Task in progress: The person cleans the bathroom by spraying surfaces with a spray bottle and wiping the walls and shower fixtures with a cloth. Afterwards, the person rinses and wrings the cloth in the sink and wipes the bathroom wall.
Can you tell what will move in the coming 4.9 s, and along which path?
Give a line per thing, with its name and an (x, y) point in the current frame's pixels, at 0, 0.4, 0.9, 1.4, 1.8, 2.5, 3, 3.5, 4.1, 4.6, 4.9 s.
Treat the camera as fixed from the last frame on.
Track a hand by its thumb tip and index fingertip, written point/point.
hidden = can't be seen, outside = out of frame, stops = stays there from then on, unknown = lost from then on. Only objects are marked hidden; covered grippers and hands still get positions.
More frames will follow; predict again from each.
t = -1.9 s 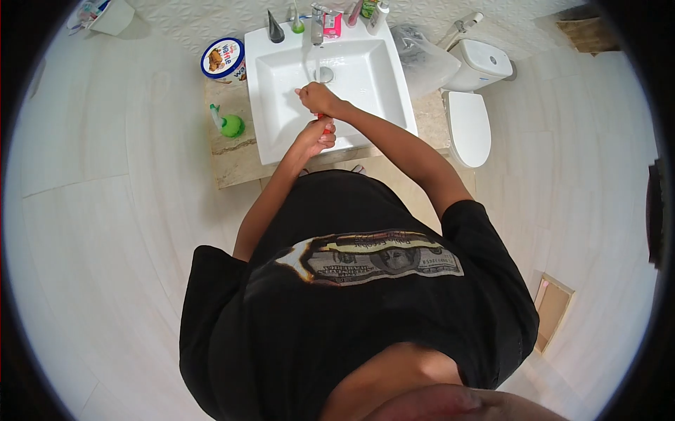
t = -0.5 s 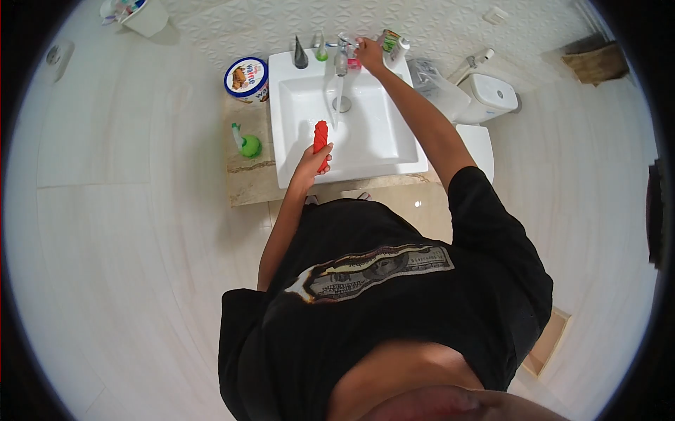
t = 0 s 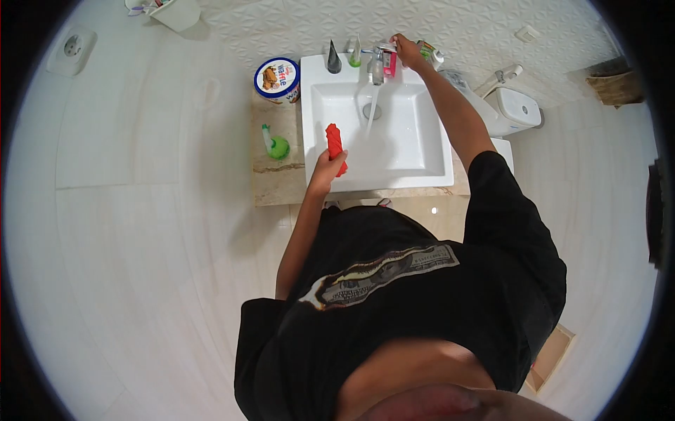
red cloth: (335, 146) (335, 146) (344, 141) (365, 152) (400, 162) (422, 195) (420, 185) (433, 168) (461, 205) (485, 241) (525, 276)
left hand: (346, 151)/(344, 155) (345, 151)/(344, 154) (352, 147)/(351, 150) (365, 166)/(363, 156) (392, 170)/(387, 159) (421, 208)/(416, 194) (413, 170)/(412, 182) (403, 179)/(399, 166) (449, 202)/(453, 187) (489, 221)/(484, 217) (530, 262)/(526, 255)
right hand: (395, 40)/(391, 41) (394, 46)/(394, 47) (374, 64)/(374, 72) (368, 146)/(366, 142) (415, 162)/(413, 155) (446, 186)/(438, 183) (437, 196)/(438, 185) (466, 177)/(474, 164) (471, 201)/(472, 182) (496, 253)/(501, 243) (509, 293)/(526, 283)

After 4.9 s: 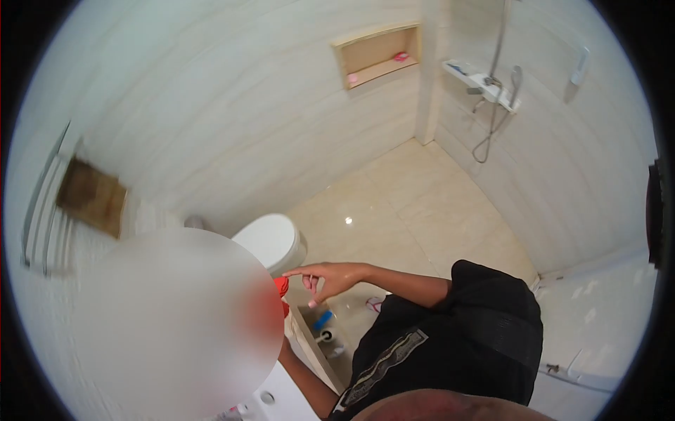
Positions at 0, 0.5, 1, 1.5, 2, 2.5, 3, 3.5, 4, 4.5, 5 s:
red cloth: (280, 295) (366, 231) (363, 126) (419, 94) (396, 71) (404, 32) outside outside (393, 9) (373, 25) outside
left hand: (260, 310)/(259, 319) (340, 223)/(332, 223) (354, 107)/(348, 107) (412, 76)/(413, 70) (432, 64)/(433, 58) (405, 52)/(397, 37) (361, 121)/(361, 127) (377, 154)/(381, 159) stops
right hand: (307, 302)/(287, 279) (373, 219)/(383, 214) (372, 133)/(373, 130) (426, 95)/(416, 103) (407, 74)/(398, 79) (411, 15)/(409, 17) outside outside (383, 14)/(388, 5) (361, 34)/(361, 23) (350, 3)/outside

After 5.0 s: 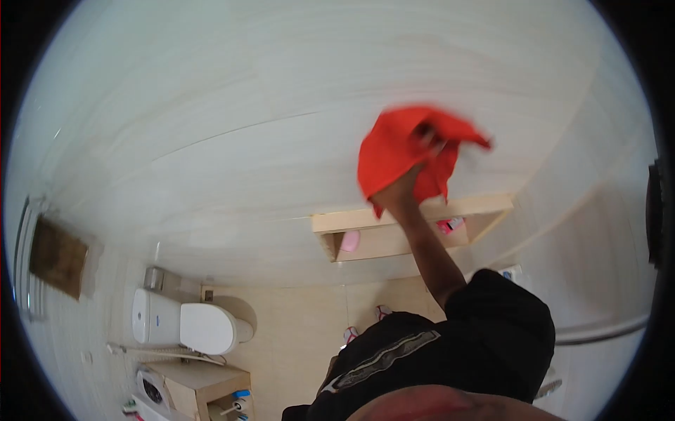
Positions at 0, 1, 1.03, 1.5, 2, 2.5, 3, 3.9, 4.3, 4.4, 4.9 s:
red cloth: (411, 149) (305, 158) (298, 157) (228, 205) (193, 170) (207, 155) (197, 198) (205, 172) (147, 196) (155, 167) (183, 210)
left hand: (332, 347)/(338, 348) (314, 388)/(316, 383) (312, 392)/(314, 386) (307, 399)/(309, 396) (293, 379)/(297, 377) (247, 343)/(251, 343) (242, 338)/(247, 338) (229, 351)/(232, 349) (221, 335)/(226, 334) (223, 340)/(230, 340) (235, 339)/(241, 338)
right hand: (381, 161)/(393, 131) (276, 151)/(292, 137) (268, 139)/(283, 126) (220, 204)/(218, 192) (183, 191)/(175, 181) (190, 160)/(194, 149) (184, 198)/(190, 183) (184, 154)/(196, 144) (145, 195)/(141, 182) (148, 161)/(153, 144) (180, 210)/(174, 198)

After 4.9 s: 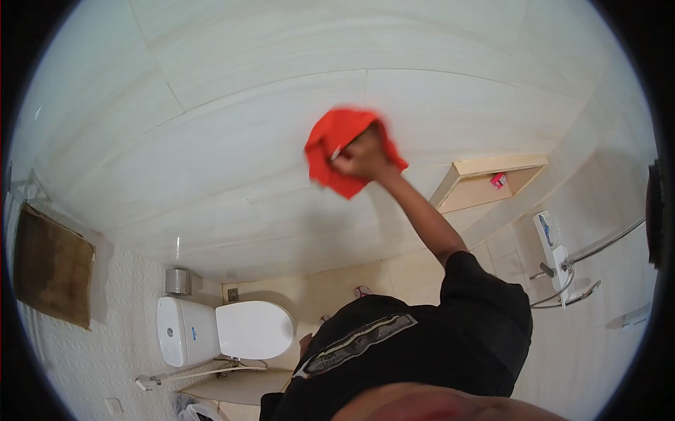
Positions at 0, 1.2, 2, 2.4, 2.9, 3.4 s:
red cloth: (349, 147) (386, 132) (369, 156) (379, 113) (354, 165) (381, 72)
left hand: (309, 330)/(312, 328) (313, 319)/(315, 318) (317, 317)/(319, 317) (314, 314)/(317, 315) (314, 317)/(314, 318) (320, 322)/(318, 324)
right hand: (338, 149)/(338, 131) (352, 141)/(374, 109) (341, 161)/(355, 137) (352, 119)/(370, 90) (344, 162)/(345, 154) (349, 79)/(363, 53)

